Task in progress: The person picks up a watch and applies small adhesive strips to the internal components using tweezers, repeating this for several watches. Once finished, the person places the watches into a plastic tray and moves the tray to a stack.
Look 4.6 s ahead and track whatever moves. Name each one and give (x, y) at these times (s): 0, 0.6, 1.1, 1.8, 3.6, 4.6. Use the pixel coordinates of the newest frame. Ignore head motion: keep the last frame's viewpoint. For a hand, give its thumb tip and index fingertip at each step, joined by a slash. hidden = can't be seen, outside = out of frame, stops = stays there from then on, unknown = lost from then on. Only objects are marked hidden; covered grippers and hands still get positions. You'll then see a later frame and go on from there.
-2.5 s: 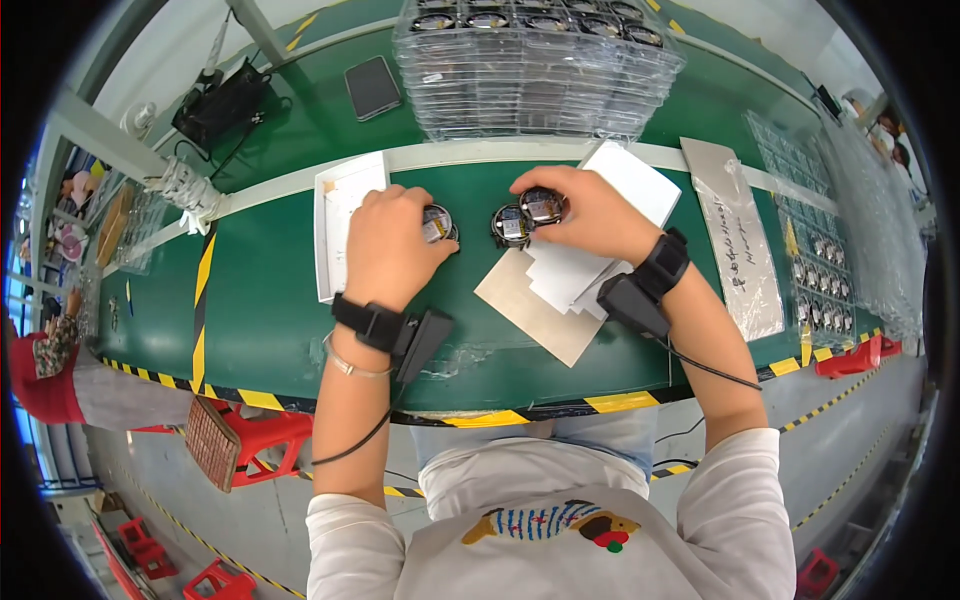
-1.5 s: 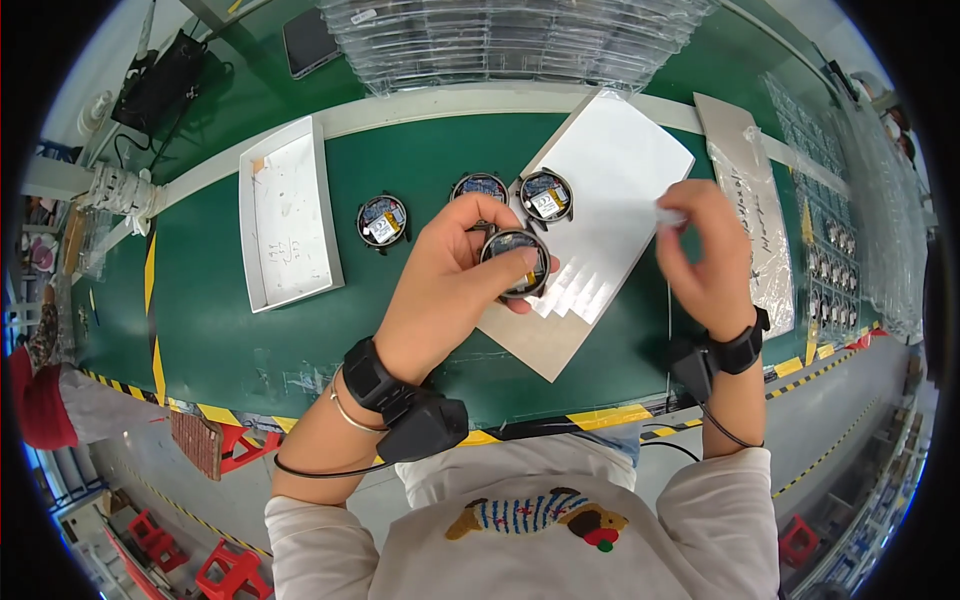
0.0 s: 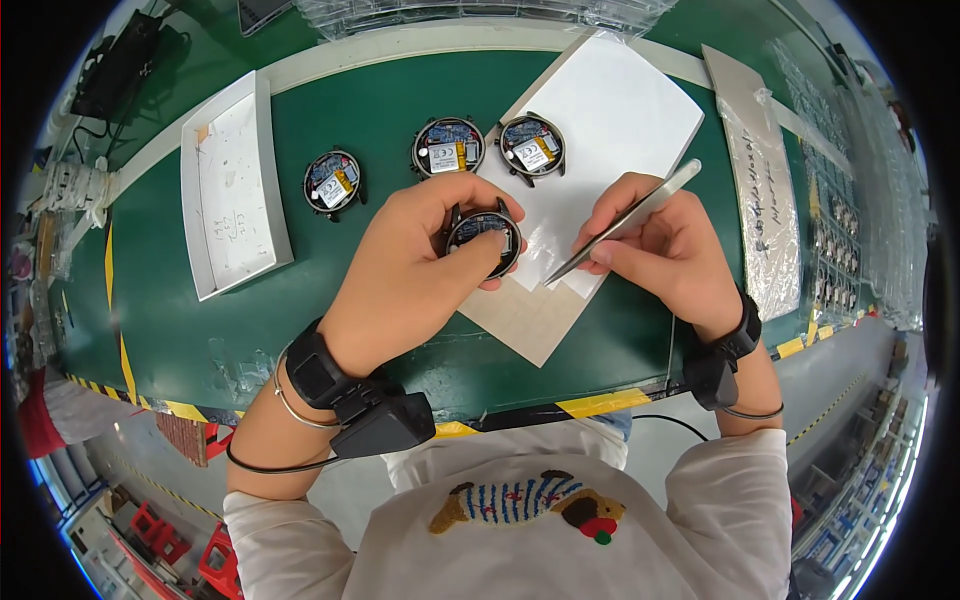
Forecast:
open round watch case: (485, 244) (493, 245) (529, 267) (525, 278) (475, 298) (475, 298)
open round watch case: (449, 148) (449, 148) (449, 148) (449, 148) (505, 247) (522, 264)
metal tweezers: (624, 222) (656, 196) (683, 227) (684, 328) (672, 196) (692, 230)
left hand: (501, 236)/(515, 219) (503, 239)/(524, 218) (537, 266)/(557, 227) (547, 265)/(557, 243) (515, 224)/(544, 206) (524, 257)/(555, 239)
right hand: (599, 252)/(600, 229) (636, 204)/(634, 192) (659, 228)/(657, 207) (643, 311)/(653, 293) (649, 211)/(650, 188) (648, 243)/(658, 220)

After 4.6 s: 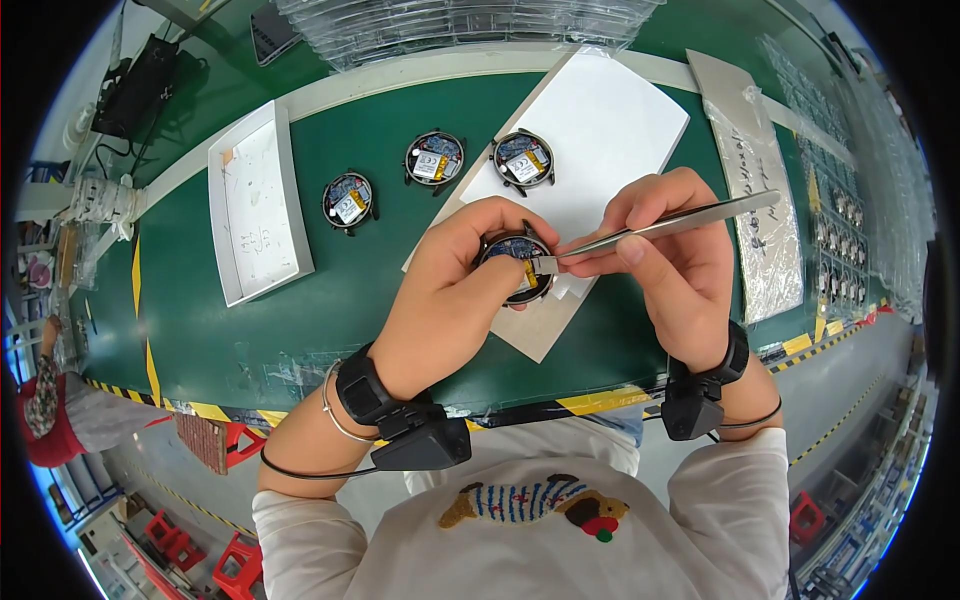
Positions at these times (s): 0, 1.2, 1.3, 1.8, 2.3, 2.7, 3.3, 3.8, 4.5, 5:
open round watch case: (518, 268) (519, 271) (512, 267) (469, 258) (459, 283) stops
open round watch case: (435, 159) (435, 159) (435, 159) (435, 159) (435, 159) (426, 166) (506, 248) (526, 259) (533, 263) (516, 263)
metal tweezers: (667, 226) (675, 276) (688, 296) (654, 223) (608, 224) (628, 193) (668, 205) (675, 225) (694, 260) (667, 312)
small adhesive strip: hidden hidden hidden hidden hidden (550, 265) (564, 265) (554, 262) (559, 248) hidden
left hand: (518, 262)/(546, 245) (536, 265)/(551, 246) (533, 261)/(547, 244) (472, 265)/(487, 219) (410, 179)/(402, 141) (437, 165)/(427, 119) (523, 227)/(534, 202) (534, 243)/(555, 217) (541, 251)/(561, 218) (533, 244)/(550, 215)
right hand: (627, 241)/(635, 220) (622, 282)/(633, 259) (634, 289)/(645, 270) (618, 254)/(618, 232) (584, 262)/(581, 245) (599, 222)/(599, 206) (639, 221)/(641, 197) (649, 232)/(652, 208) (651, 258)/(665, 236) (629, 300)/(643, 285)

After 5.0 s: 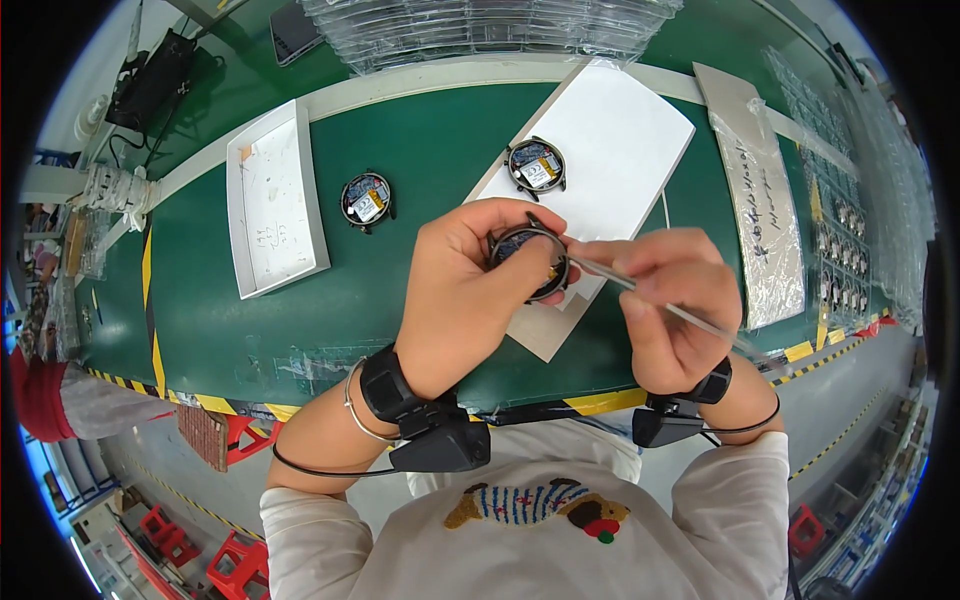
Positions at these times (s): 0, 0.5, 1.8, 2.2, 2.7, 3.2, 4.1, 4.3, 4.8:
open round watch case: (530, 262) (460, 240) (459, 274) stops
open round watch case: (366, 198) (366, 198) (373, 207) (434, 209) (527, 336) (520, 349) (529, 287) (522, 289) (537, 276)
metal tweezers: (672, 309) (694, 241) (628, 229) (624, 236) (622, 222) (625, 214) (678, 232) (676, 237) (689, 236)
small adhesive strip: hidden hidden hidden hidden hidden (569, 300) (572, 294) (568, 298) (575, 274)
left hand: (545, 245)/(562, 218) (471, 245)/(487, 189) (358, 193)/(341, 180) (435, 188)/(430, 172) (516, 325)/(542, 304) (513, 347)/(535, 329) (547, 273)/(558, 248) (539, 279)/(557, 256) (545, 266)/(563, 230)
right hand: (636, 297)/(649, 283) (642, 241)/(651, 221) (606, 270)/(599, 253) (603, 275)/(600, 258) (603, 252)/(602, 240) (598, 253)/(597, 242) (660, 243)/(658, 225) (654, 248)/(654, 228) (666, 239)/(665, 216)

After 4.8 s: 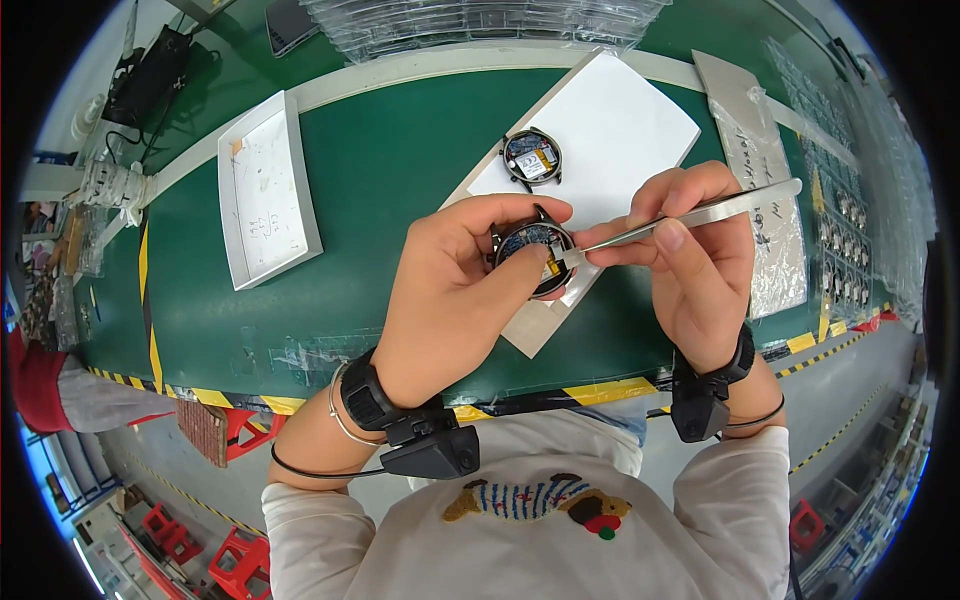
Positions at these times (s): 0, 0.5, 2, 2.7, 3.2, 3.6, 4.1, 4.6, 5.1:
open round watch case: (534, 259) (540, 262) (389, 186) (375, 181) stops
open round watch case: (531, 157) (531, 157) (531, 157) (520, 152) (496, 215) (516, 246) (548, 251) (544, 260) (545, 261)
metal tweezers: (690, 219) (700, 247) (647, 149) (613, 226) (641, 194) (677, 196) (709, 219) (701, 237) (705, 244)
left hand: (543, 251)/(560, 215) (550, 253)/(566, 219) (393, 176)/(387, 147) (517, 153)/(518, 123) (505, 180)/(525, 157) (529, 222)/(551, 203) (559, 236)/(576, 208) (543, 261)/(567, 230) (541, 266)/(565, 232)
right hand: (667, 222)/(666, 199) (654, 250)/(667, 228) (635, 164)/(618, 168) (583, 274)/(580, 254) (610, 224)/(610, 206) (658, 213)/(659, 191) (657, 239)/(669, 216) (631, 261)/(642, 235) (632, 260)/(638, 233)

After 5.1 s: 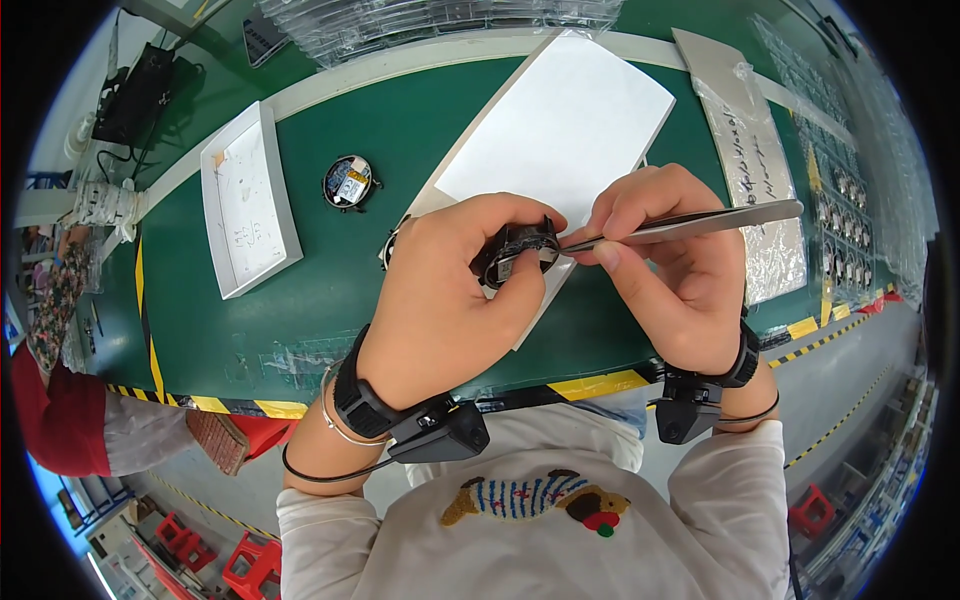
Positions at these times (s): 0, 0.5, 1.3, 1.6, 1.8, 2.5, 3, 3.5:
open round watch case: (519, 255) (521, 262) (492, 225) (430, 276) (396, 318) (480, 251) (440, 244) (454, 232)
metal tweezers: (679, 228) (686, 242) hidden hidden hidden (576, 141) stops
left hand: (515, 260)/(540, 224) (539, 262)/(546, 232) (515, 262)/(517, 186) (448, 276)/(426, 185) (413, 317)/(371, 221) (336, 563)/(356, 532) outside outside
right hand: (607, 249)/(609, 220) (613, 262)/(619, 241) (621, 184)/(603, 154) (480, 304)/(430, 226) (451, 327)/(391, 258) (487, 306)/(467, 202) (461, 289)/(434, 205) (478, 269)/(455, 194)

